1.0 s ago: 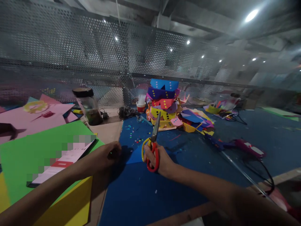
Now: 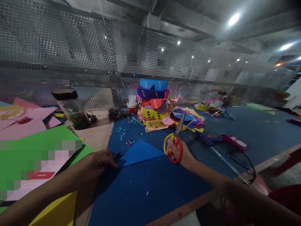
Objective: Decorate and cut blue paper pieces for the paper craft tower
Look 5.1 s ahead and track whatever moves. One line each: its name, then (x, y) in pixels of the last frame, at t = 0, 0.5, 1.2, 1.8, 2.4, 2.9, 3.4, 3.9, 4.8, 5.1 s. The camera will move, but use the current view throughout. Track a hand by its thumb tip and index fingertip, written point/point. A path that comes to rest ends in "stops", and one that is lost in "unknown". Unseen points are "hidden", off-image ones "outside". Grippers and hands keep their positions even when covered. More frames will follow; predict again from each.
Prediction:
red and yellow handled scissors: (175, 139) (183, 141) (186, 147) stops
left hand: (104, 166)/(116, 169) (114, 167)/(117, 171) (120, 163)/(122, 166) (123, 166)/(127, 165) (122, 166)/(127, 168) (123, 165)/(126, 170) (124, 164)/(123, 166) (124, 163)/(124, 166) (114, 165)/(125, 168) (120, 170)/(129, 167)
right hand: (167, 139)/(168, 151) (176, 141)/(181, 140) (157, 156)/(156, 154) (149, 160)/(149, 156) (148, 161)/(150, 161) (151, 161)/(150, 161) (149, 158)/(151, 157) (154, 156)/(154, 157) (153, 157)/(156, 155) (153, 157)/(155, 154)

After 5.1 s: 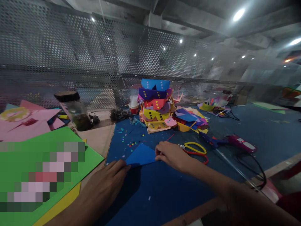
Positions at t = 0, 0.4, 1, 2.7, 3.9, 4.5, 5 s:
red and yellow handled scissors: (189, 149) (189, 149) (189, 149) (193, 140) (147, 143) (155, 142) (160, 141)
folded blue paper triangle: (142, 154) (143, 155) (143, 155) (143, 152) (135, 153) (140, 151) (141, 150)
left hand: (122, 172)/(131, 169) (121, 172)/(133, 169) (123, 169)/(135, 166) (125, 169)/(137, 164) stops
right hand: (156, 160)/(158, 157) (159, 161)/(160, 161) (164, 162)/(161, 163) (191, 146)/(191, 136) (137, 147)/(141, 159) (146, 144)/(149, 155) (150, 142)/(153, 152)

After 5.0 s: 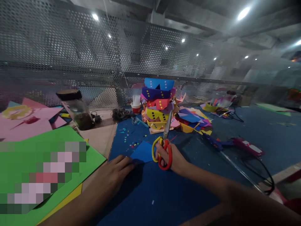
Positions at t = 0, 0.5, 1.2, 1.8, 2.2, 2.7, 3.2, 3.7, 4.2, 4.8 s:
red and yellow handled scissors: (164, 142) (177, 140) (183, 138) (161, 142) (153, 144) (144, 146) (142, 146) (140, 146) (130, 146) (147, 146)
folded blue paper triangle: (143, 151) (145, 152) (145, 152) (143, 152) (139, 153) (132, 157) (129, 158) (128, 159) (148, 150) (134, 158)
left hand: (126, 168)/(138, 166) (124, 169)/(138, 165) (124, 168)/(137, 165) (125, 169)/(139, 164) (125, 168)/(139, 166) (113, 167)/(125, 167) (113, 165)/(121, 166) (111, 166)/(116, 162) (108, 167)/(113, 165) (106, 168)/(113, 166)
right hand: (154, 143)/(156, 153) (166, 141)/(169, 151) (173, 137)/(175, 148) (152, 145)/(154, 152) (144, 145)/(145, 155) (137, 148)/(140, 161) (132, 148)/(136, 163) (129, 148)/(132, 164) (121, 149)/(124, 166) (138, 148)/(141, 160)

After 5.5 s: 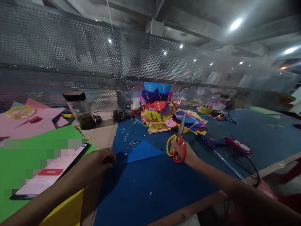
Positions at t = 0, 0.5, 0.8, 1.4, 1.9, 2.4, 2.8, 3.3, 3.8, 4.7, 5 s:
red and yellow handled scissors: (178, 139) (188, 138) (192, 147) stops
folded blue paper triangle: (143, 151) (144, 150) (144, 150) (144, 152) (143, 154) (143, 154) (143, 154) (143, 154) (143, 153) (139, 144) (144, 146)
left hand: (110, 164)/(113, 164) (111, 162)/(114, 164) (120, 160)/(122, 162) (126, 162)/(132, 163) (124, 163)/(130, 166) (120, 177)/(134, 168) (120, 173)/(133, 168) (129, 164)/(131, 168) unknown
right hand: (170, 139)/(172, 151) (180, 140)/(184, 141) (190, 150)/(194, 147) (159, 160)/(158, 156) (155, 160)/(155, 158) (157, 162)/(157, 163) (160, 163)/(158, 166) (162, 164)/(158, 164) (154, 154)/(155, 155) (147, 159)/(150, 158) (151, 145)/(154, 143)

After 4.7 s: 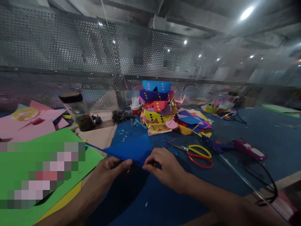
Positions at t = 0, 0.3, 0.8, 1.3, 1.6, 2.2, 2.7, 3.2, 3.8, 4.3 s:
folded blue paper triangle: (135, 149) (140, 152) (141, 155) (141, 156) (141, 156) (141, 156) (141, 154) (141, 157) (139, 162) (139, 162)
left hand: (133, 160)/(129, 170) (136, 158)/(131, 164) (137, 158)/(135, 160) (136, 159)/(133, 160) (136, 159)/(134, 161) (136, 158)/(132, 162) (138, 161)/(135, 158) (135, 159)/(134, 157) (134, 164)/(134, 158) (136, 165)/(137, 160)
right hand: (143, 166)/(146, 164) (148, 151)/(152, 148) (144, 156)/(151, 157) (144, 157)/(151, 158) (144, 158)/(151, 158) (146, 154)/(153, 157) (145, 155)/(150, 155) (156, 145)/(150, 142) (146, 166)/(144, 164) (138, 172)/(145, 164)

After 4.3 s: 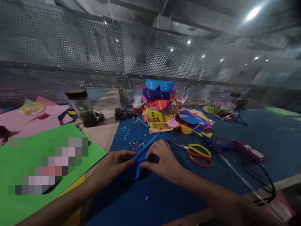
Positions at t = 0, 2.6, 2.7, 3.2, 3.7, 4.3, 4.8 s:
folded blue paper triangle: (141, 158) (142, 159) (143, 160) (141, 166) stops
dark blue hot glue gun: (213, 145) (232, 136) (225, 136) (162, 152) (155, 150) (152, 147) (150, 151)
left hand: (138, 161)/(139, 156) (135, 160)/(131, 159) (135, 161)/(132, 160) (130, 163)/(132, 160) (126, 170)/(129, 163) (126, 171)/(124, 169) (127, 171)/(126, 168)
right hand: (139, 168)/(147, 160) (224, 144)/(224, 152) (214, 142)/(216, 154) (158, 162)/(162, 165) (152, 160)/(158, 164) (150, 157)/(156, 161) (149, 160)/(156, 166)

